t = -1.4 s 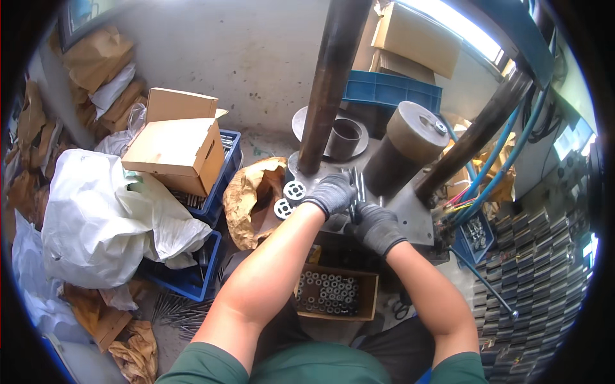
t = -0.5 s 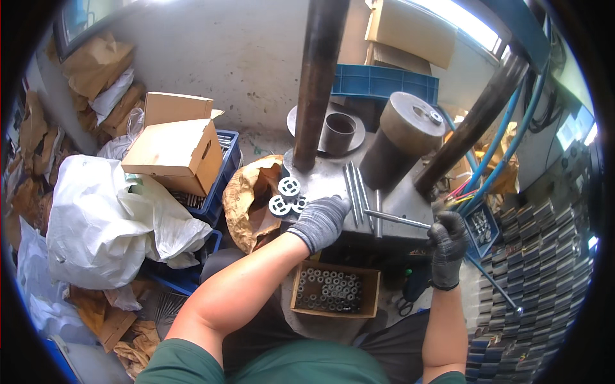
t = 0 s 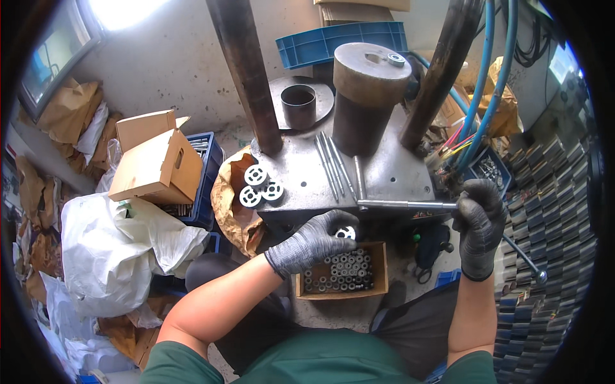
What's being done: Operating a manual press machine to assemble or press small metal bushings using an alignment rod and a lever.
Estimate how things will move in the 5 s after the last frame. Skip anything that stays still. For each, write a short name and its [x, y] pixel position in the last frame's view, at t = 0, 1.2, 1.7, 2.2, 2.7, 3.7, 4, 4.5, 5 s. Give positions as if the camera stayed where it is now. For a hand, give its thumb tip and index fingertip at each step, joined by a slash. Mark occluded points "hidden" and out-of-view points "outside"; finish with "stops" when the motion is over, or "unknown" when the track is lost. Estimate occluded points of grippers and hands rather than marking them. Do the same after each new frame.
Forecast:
stepped steel shaft: [410, 204] [393, 247] [346, 134] [334, 127] [351, 131] [333, 132] [341, 131] stops
round slotted metal rotor: [345, 233] [356, 250] [351, 199] [360, 189] hidden hidden hidden hidden hidden
left hand: [354, 247]/[356, 222] [357, 262]/[364, 231] [350, 184]/[359, 178] [350, 163]/[362, 172] [362, 181]/[373, 187] [345, 177]/[362, 185] [354, 179]/[366, 187] stops
right hand: [466, 202]/[468, 183] [409, 248]/[408, 222] [355, 283]/[352, 273] [326, 278]/[320, 264] [339, 290]/[332, 275] [336, 296]/[330, 283] stops

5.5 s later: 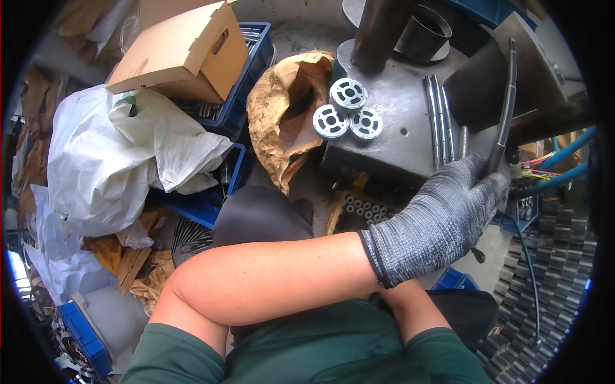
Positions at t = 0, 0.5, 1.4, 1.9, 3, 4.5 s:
stepped steel shaft: [506, 113] [499, 125] [474, 145] [477, 185] [481, 230] [438, 220]
round slotted metal rotor: hidden [479, 215] [457, 219] [450, 248] hidden [422, 268]
small metal bushing: hidden hidden hidden [489, 179] [502, 215] [435, 226]
left hand: [506, 175]/[498, 185] [496, 183]/[490, 191] [471, 188]/[473, 201] [470, 220]/[468, 232] [462, 251]/[455, 253] [432, 265]/[434, 261]
right hand: [350, 255]/[347, 238] [350, 252]/[346, 236] [470, 168]/[478, 157] [501, 177]/[500, 160] [516, 209]/[496, 196] [500, 189]/[498, 181]

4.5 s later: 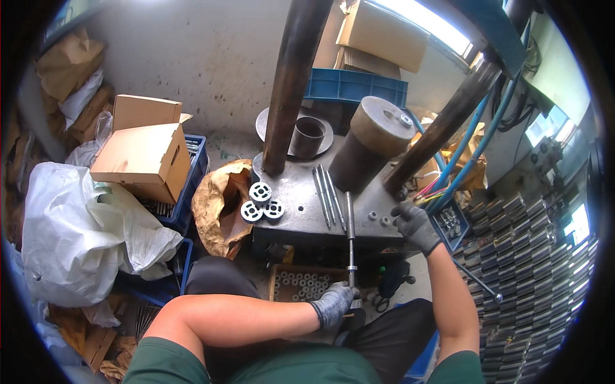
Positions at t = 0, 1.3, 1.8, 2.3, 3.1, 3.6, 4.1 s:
round slotted metal rotor: [354, 301] [371, 92] [381, 81] [388, 83] [396, 83] [396, 86] [398, 90]
steel sleeve tube: [350, 215] [361, 50] [384, 47] [394, 48] [408, 51] [408, 54] [408, 59]
blue press lever with ball knob: [475, 276] [458, 261] [460, 268] [452, 274] [446, 278] [447, 277] [472, 252]
small metal bushing: [352, 268] [376, 110] [379, 110] [385, 111] hidden hidden hidden
left hand: [361, 295]/[362, 293] [378, 98]/[378, 90] [385, 94]/[380, 90] [395, 95]/[389, 90] [400, 95]/[392, 91] [400, 98]/[391, 91] [408, 96]/[392, 86]
right hand: [395, 222]/[392, 218] [464, 290]/[464, 269] [460, 298]/[460, 283] [451, 315]/[453, 308] [449, 319]/[455, 320] [449, 319]/[455, 320] [510, 236]/[511, 227]

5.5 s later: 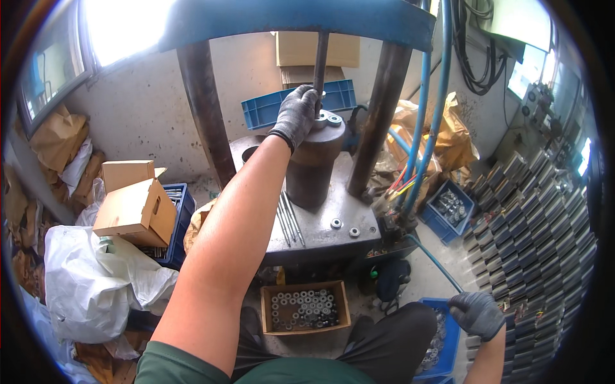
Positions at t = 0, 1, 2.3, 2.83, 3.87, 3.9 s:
blue press lever with ball knob: [441, 269] [442, 268] [456, 213] [458, 213] [461, 263] [461, 263]
left hand: [315, 91]/[321, 93] [312, 92]/[321, 95] [313, 90]/[322, 91] [321, 112]/[316, 93] [355, 232]/[358, 224] [357, 228]/[360, 218]
right hand: [453, 307]/[451, 300] [454, 308]/[453, 301] [494, 153]/[494, 146] [491, 164]/[486, 149] [373, 252]/[372, 234] [364, 250]/[362, 229]

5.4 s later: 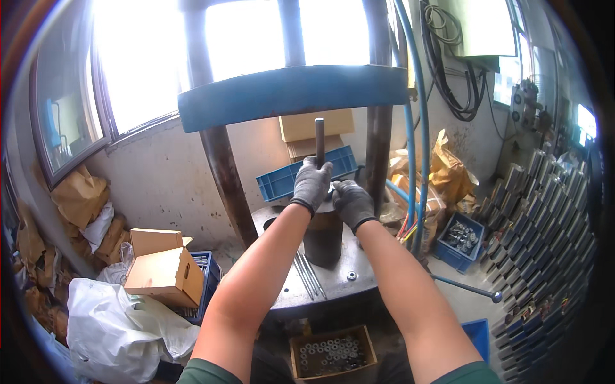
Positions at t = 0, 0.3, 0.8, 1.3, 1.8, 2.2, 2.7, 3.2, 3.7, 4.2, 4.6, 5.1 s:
round slotted metal rotor: hidden hidden [322, 179] [325, 179] [326, 175] [324, 175] [332, 174] stops
steel sleeve tube: [320, 144] [318, 145] [276, 160] [288, 151] [300, 135] [300, 133] [331, 123] stops
blue press lever with ball knob: [464, 286] [464, 286] [464, 286] [464, 286] [457, 283] [454, 254] [452, 248] [455, 281] [451, 289] [448, 299] [449, 291] [457, 259]
left hand: [325, 163]/[319, 162] [328, 166]/[319, 169] [303, 159]/[305, 167] [315, 157]/[314, 163] [320, 149]/[318, 154] [318, 147]/[317, 153] [337, 146]/[331, 149] stops
right hand: [336, 191]/[335, 184] [334, 192]/[334, 186] [330, 190]/[335, 180] [341, 194]/[341, 186] [472, 299]/[473, 292] [468, 216]/[465, 199] [467, 205]/[466, 201] [477, 287]/[473, 280] [466, 314]/[463, 305] [459, 339]/[461, 335] [465, 325]/[462, 316] [483, 216]/[483, 202]

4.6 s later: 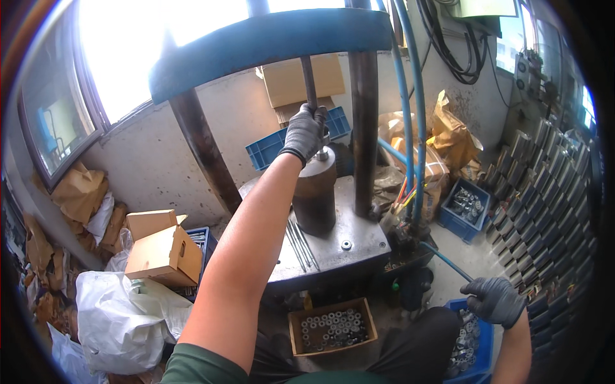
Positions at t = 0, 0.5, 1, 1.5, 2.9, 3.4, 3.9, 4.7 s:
stepped steel shaft: [321, 152] [321, 152] [321, 152] [321, 152] [323, 152] hidden hidden [324, 275]
round slotted metal rotor: [323, 135] [323, 136] [323, 136] [323, 136] [325, 137] [305, 137] [307, 139] [327, 290]
steel sleeve tube: [309, 84] [310, 84] [309, 83] [309, 85] [311, 87] [291, 88] [284, 91] [329, 301]
blue press lever with ball knob: [452, 265] [460, 229] [453, 263] [453, 265] [452, 267] [458, 223] [459, 220] [473, 256]
left hand: [325, 105]/[320, 113] [325, 107]/[320, 113] [325, 108]/[320, 114] [325, 107]/[320, 114] [325, 111]/[320, 116] [308, 111]/[306, 114] [298, 118]/[301, 114] [324, 265]/[329, 272]
right hand: [468, 305]/[465, 294] [488, 181]/[488, 166] [474, 297]/[471, 288] [467, 305]/[466, 297] [470, 304]/[467, 293] [468, 168]/[471, 171] [468, 169]/[468, 168] [364, 300]/[363, 288]

